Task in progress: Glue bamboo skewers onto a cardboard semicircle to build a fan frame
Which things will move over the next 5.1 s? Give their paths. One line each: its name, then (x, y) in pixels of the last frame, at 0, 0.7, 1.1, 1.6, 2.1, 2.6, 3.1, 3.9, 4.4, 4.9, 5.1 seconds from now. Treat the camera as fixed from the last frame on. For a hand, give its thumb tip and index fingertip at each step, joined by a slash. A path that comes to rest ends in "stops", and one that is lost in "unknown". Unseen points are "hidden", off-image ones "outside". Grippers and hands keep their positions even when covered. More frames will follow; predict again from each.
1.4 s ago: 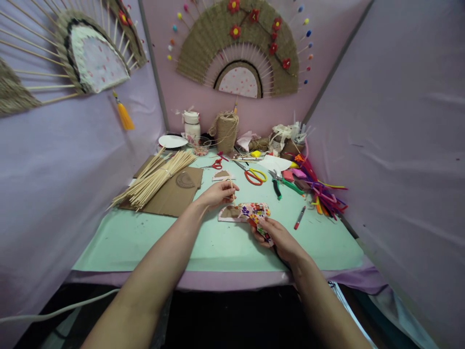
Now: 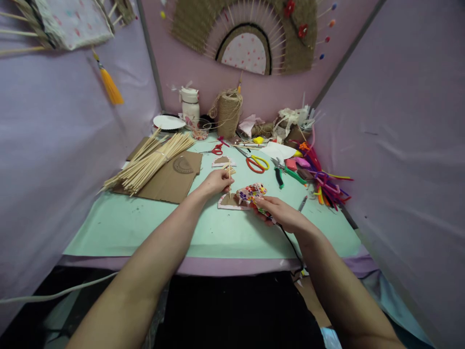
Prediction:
floral hot glue gun: (254, 196) (251, 195) (250, 194) (250, 194) (251, 194) (251, 193) (251, 191) (270, 200) stops
right hand: (252, 198)/(256, 210) (248, 197)/(255, 211) (247, 197)/(256, 211) (247, 196)/(257, 211) (247, 197)/(258, 211) (247, 197)/(257, 210) (245, 195)/(254, 207) (267, 202)/(266, 209) (267, 202)/(269, 212) (267, 202)/(270, 215) (267, 203)/(272, 217)

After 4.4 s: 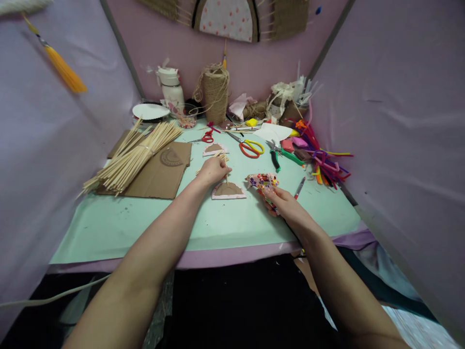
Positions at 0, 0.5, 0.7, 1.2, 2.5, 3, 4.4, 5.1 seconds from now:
left hand: (230, 170)/(226, 174) (230, 172)/(226, 176) (230, 173)/(226, 178) (233, 172)/(225, 175) (223, 197)/(219, 183) (223, 197)/(220, 182) (222, 194)/(224, 184) (223, 195)/(222, 189)
right hand: (262, 188)/(265, 198) (262, 189)/(266, 201) (261, 189)/(268, 203) (262, 190)/(268, 204) (248, 171)/(243, 167) (228, 175)/(223, 176) (229, 173)/(230, 178) (231, 175)/(232, 179)

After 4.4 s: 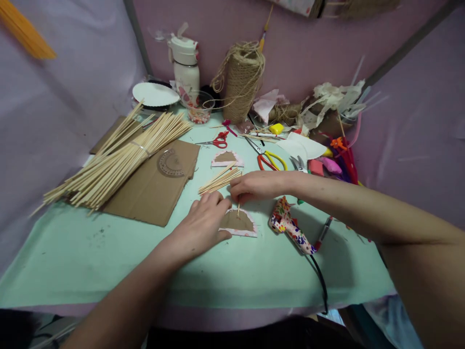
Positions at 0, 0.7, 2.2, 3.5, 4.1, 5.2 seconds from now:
short bamboo skewer: (239, 206) (239, 205) (238, 204) (239, 195) (237, 197) (235, 192)
left hand: (228, 229)/(232, 213) (229, 230)/(228, 220) (228, 229)/(237, 213) (235, 183)/(230, 191) (240, 184)/(231, 191) (239, 185)/(230, 191)
right hand: (241, 200)/(242, 206) (243, 200)/(243, 206) (238, 200)/(232, 200) (318, 176)/(317, 178) (270, 168)/(272, 162) (268, 136)/(271, 129)

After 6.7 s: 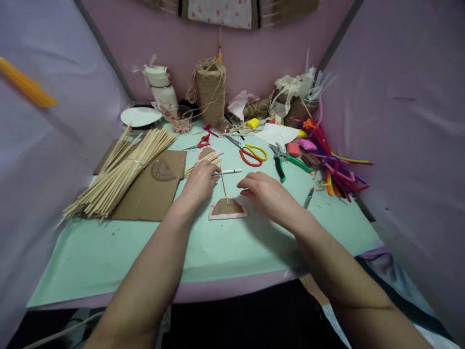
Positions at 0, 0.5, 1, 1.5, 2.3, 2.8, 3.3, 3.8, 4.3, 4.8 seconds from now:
floral hot glue gun: (274, 200) (274, 200) (274, 200) (274, 200) (274, 200) (274, 200) (270, 196) (262, 191) hidden hidden
translucent glue stick: hidden hidden hidden hidden hidden hidden hidden hidden (312, 71) outside
left hand: (215, 177)/(220, 171) (226, 180)/(225, 176) (227, 186)/(228, 184) (227, 186)/(228, 185) (227, 186)/(228, 186) (223, 172)/(223, 174) (221, 165)/(221, 166) (298, 101)/(289, 107) (339, 25)/(333, 21) outside
right hand: (244, 189)/(239, 191) (232, 216)/(232, 205) (233, 216)/(227, 209) (233, 215)/(228, 210) (232, 216)/(228, 209) (254, 211)/(245, 201) (270, 205)/(276, 196) (265, 201)/(267, 191) unknown

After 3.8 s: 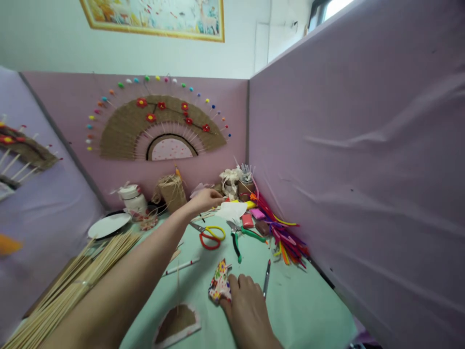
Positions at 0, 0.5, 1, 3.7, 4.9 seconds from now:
floral hot glue gun: (222, 284) hidden hidden (225, 290) (232, 291)
translucent glue stick: hidden (241, 169) (243, 122) (255, 215) hidden
left hand: (225, 199)/(222, 202) (243, 149)/(241, 147) (245, 128)/(245, 110) (248, 239)/(254, 239) (187, 259)/(192, 257)

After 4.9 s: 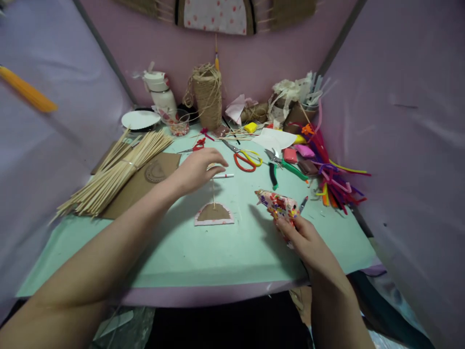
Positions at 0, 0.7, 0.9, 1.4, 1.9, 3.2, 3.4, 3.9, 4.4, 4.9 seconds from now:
floral hot glue gun: (281, 207) (256, 203) (235, 188) stops
short bamboo skewer: (214, 192) (214, 192) (214, 192) (215, 190) (221, 182) (223, 188) (212, 180) (215, 187) stops
cardboard semicircle with pink edge: (214, 214) (214, 214) (214, 214) (214, 215) (215, 209) (215, 216) (212, 204) (213, 212) stops
short bamboo skewer: hidden hidden hidden hidden hidden hidden hidden hidden (192, 167) (184, 142)
left hand: (225, 168)/(228, 168) (205, 196)/(216, 192) (206, 211)/(206, 198) (207, 221)/(205, 210) (207, 216)/(207, 212) (209, 223)/(214, 218) (209, 213)/(212, 207) (199, 196)/(199, 194) (182, 165)/(186, 170) (188, 149)/(189, 145)
right hand: (275, 219)/(276, 227) (262, 214)/(270, 196) (242, 213)/(239, 194) (218, 221)/(212, 198) (221, 199)/(220, 194) (227, 192)/(223, 190) (219, 215)/(220, 191) (224, 219)/(220, 207) (221, 226)/(219, 204) (220, 223)/(221, 204)

